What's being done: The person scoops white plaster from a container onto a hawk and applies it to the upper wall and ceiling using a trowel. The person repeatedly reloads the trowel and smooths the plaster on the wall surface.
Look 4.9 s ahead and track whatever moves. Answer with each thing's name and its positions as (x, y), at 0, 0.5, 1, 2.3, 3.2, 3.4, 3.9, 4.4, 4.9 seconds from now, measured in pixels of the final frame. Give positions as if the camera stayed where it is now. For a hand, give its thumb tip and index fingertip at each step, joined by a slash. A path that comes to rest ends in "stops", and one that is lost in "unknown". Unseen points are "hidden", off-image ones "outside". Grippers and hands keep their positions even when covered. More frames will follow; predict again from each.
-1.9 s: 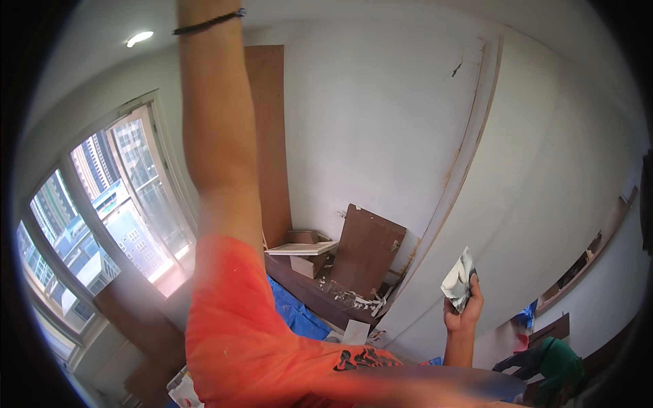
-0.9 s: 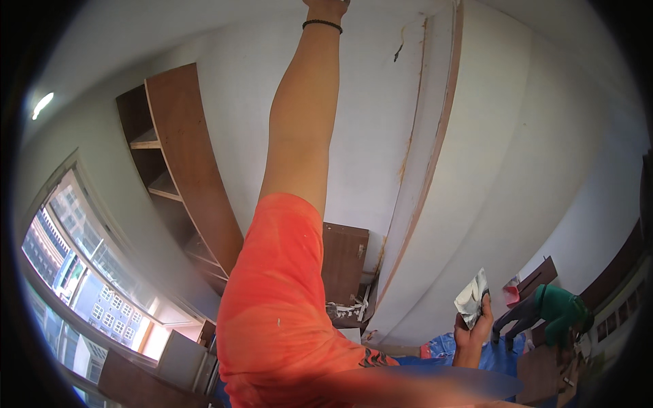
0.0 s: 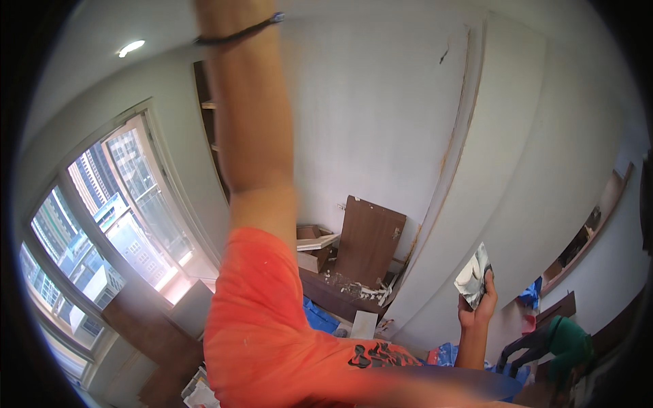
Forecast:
flat metal plastering blade: (405, 84) (454, 290) (435, 303) (400, 284) (417, 209) (387, 76) (392, 36) (395, 10) (394, 0)
metal hawk plate with white plaster: (473, 276) (456, 296) (484, 333) (486, 305) (448, 293) (448, 282) stops
left hand: outside (424, 302)/(442, 283) (436, 284)/(442, 280) (396, 276)/(401, 269) (403, 206)/(408, 194) (382, 86)/(385, 80) outside (398, 4)/outside outside
right hand: (489, 271)/(482, 262) (477, 292)/(464, 280) (499, 346)/(501, 331) (503, 315)/(499, 299) (461, 291)/(459, 277) (466, 280)/(464, 268) (469, 283)/(467, 271) stops

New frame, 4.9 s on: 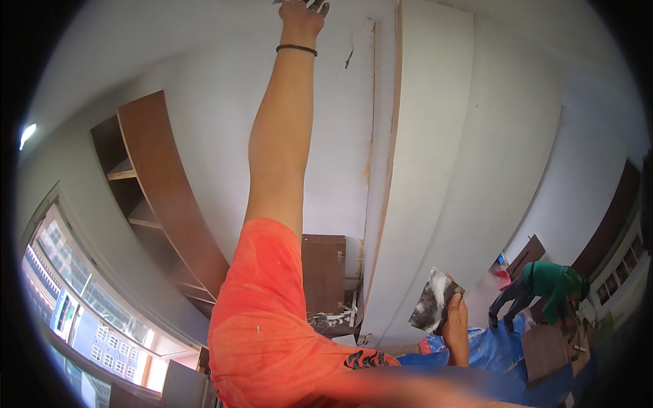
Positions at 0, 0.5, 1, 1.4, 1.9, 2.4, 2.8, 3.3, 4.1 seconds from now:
flat metal plastering blade: (304, 3) outside (304, 10) (316, 29) outside outside (374, 93) (451, 322) (280, 12)
metal hawk plate with white plaster: (436, 301) (437, 302) (437, 302) (433, 299) (435, 301) (434, 303) (426, 301) (419, 270) (448, 290)
right hand: (459, 292)/(446, 280) (460, 291)/(444, 277) (456, 286)/(435, 274) (455, 287)/(437, 277) (458, 291)/(444, 280) (458, 289)/(439, 278) (456, 284)/(433, 274) (438, 279)/(423, 279) (468, 283)/(458, 274)

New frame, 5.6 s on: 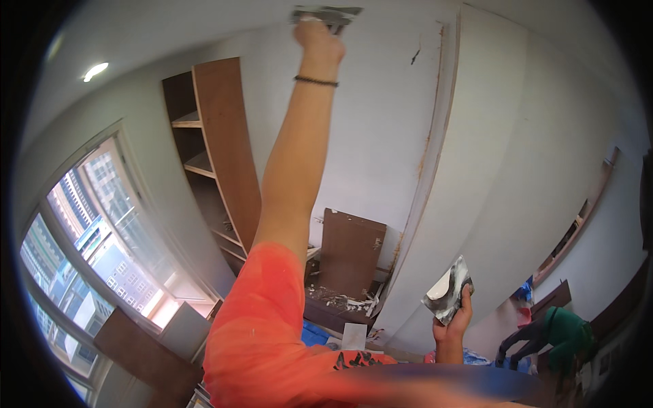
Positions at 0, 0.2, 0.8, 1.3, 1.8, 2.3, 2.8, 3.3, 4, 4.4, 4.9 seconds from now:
flat metal plastering blade: (328, 17) (380, 17) outside (413, 122) (430, 330) (424, 290) (420, 268) (418, 311) (348, 366) stops
metal hawk plate with white plaster: (448, 291) (464, 297) (466, 300) (464, 296) (443, 304) (485, 312) (420, 305) (445, 346) (382, 398) (362, 402) (363, 406)
left hand: (320, 13)/(330, 6) (366, 14)/(374, 10) outside unknown
right hand: (471, 287)/(461, 277) (483, 295)/(476, 285) (486, 299)/(479, 288) (484, 291)/(474, 280) (452, 309)/(438, 301) (502, 329)/(504, 309) (441, 305)/(442, 293) (465, 353)/(461, 339) (393, 402)/(389, 395) (372, 407)/(368, 401) outside/(369, 405)

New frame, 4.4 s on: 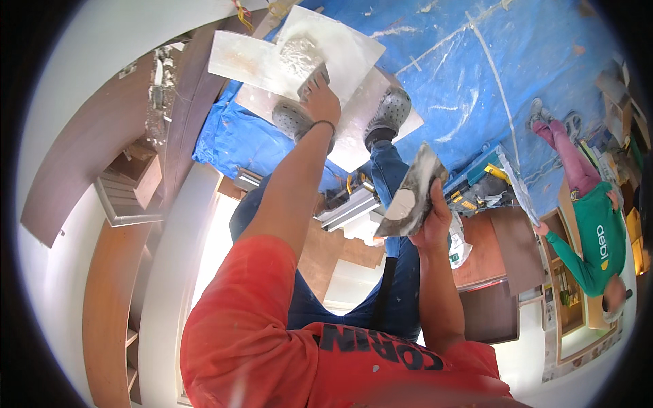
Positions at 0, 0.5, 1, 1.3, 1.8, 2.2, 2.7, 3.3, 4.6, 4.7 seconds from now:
flat metal plastering blade: (313, 81) (320, 77) (331, 107) (315, 138) outside (220, 149) (321, 88) (294, 123) hidden hidden
metal hawk plate with white plaster: (412, 194) (424, 195) (413, 192) (413, 180) (243, 361) (504, 304) (478, 196) (500, 256) hidden hidden
left hand: (328, 93)/(319, 76) (335, 92)/(326, 73) (332, 117)/(341, 101) (303, 163)/(322, 142) outside (231, 186)/(226, 153) (334, 100)/(329, 84) (286, 154)/(287, 130) unknown
right hand: (440, 182)/(418, 168) (452, 181)/(431, 171) (439, 182)/(421, 166) (444, 173)/(425, 150) outside/(190, 309) (573, 290)/(562, 258) (510, 192)/(490, 169) (551, 269)/(544, 225) unknown

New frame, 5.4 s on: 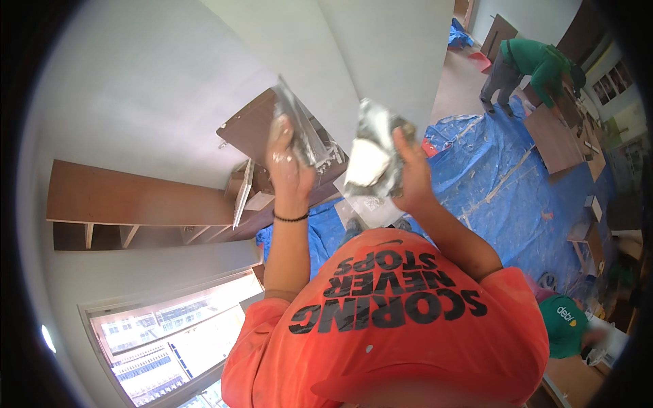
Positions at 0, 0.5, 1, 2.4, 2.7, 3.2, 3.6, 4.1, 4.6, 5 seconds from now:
flat metal plastering blade: (299, 122) (329, 157) (362, 169) (376, 157) (357, 141) (155, 72) hidden hidden hidden hidden
metal hawk plate with white plaster: (377, 151) (420, 130) (403, 135) (415, 129) (445, 91) (449, 97) (438, 94) (424, 93) (403, 101) (398, 106)
left hand: (289, 119)/(299, 109) (322, 158)/(328, 147) (343, 157)/(347, 149) (353, 175)/(391, 156) (335, 151)/(349, 131) (153, 88)/(144, 76) unknown
right hand: (400, 128)/(386, 120) (446, 121)/(434, 110) (427, 126)/(408, 122) (434, 119)/(416, 116) (474, 87)/(460, 80) (479, 87)/(465, 78) (469, 82)/(455, 73) (453, 85)/(443, 73) (433, 92)/(421, 83) (429, 93)/(414, 85)

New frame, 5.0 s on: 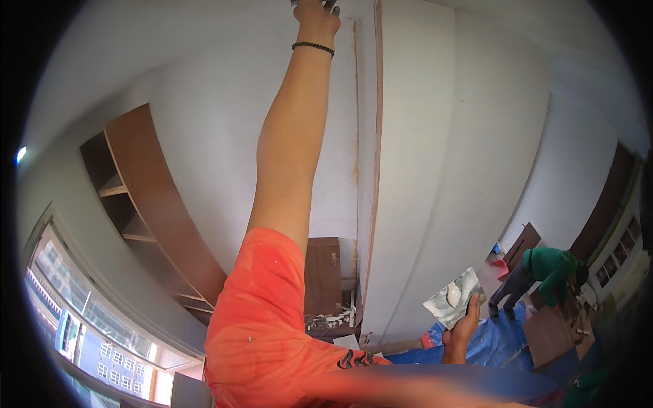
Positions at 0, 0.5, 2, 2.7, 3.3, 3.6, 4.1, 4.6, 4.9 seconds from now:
flat metal plastering blade: (314, 3) outside (316, 7) (369, 77) (455, 269) (451, 325) (312, 103) (297, 8) (287, 1)
metal hawk plate with white plaster: (455, 299) (465, 302) (455, 303) (454, 303) (448, 301) (455, 285) (452, 289) (451, 295) (452, 296)
left hand: outside outside (330, 7)/outside outside (423, 296)/(441, 272) (439, 350)/(465, 333) (307, 110)/(312, 93) (283, 9)/(290, 3) (275, 0)/outside
right hand: (480, 295)/(469, 287) (491, 295)/(479, 286) (478, 299)/(468, 293) (481, 296)/(467, 288) (468, 289)/(453, 280) (467, 286)/(450, 278) (471, 280)/(460, 271) (470, 291)/(461, 281) (472, 291)/(463, 282)

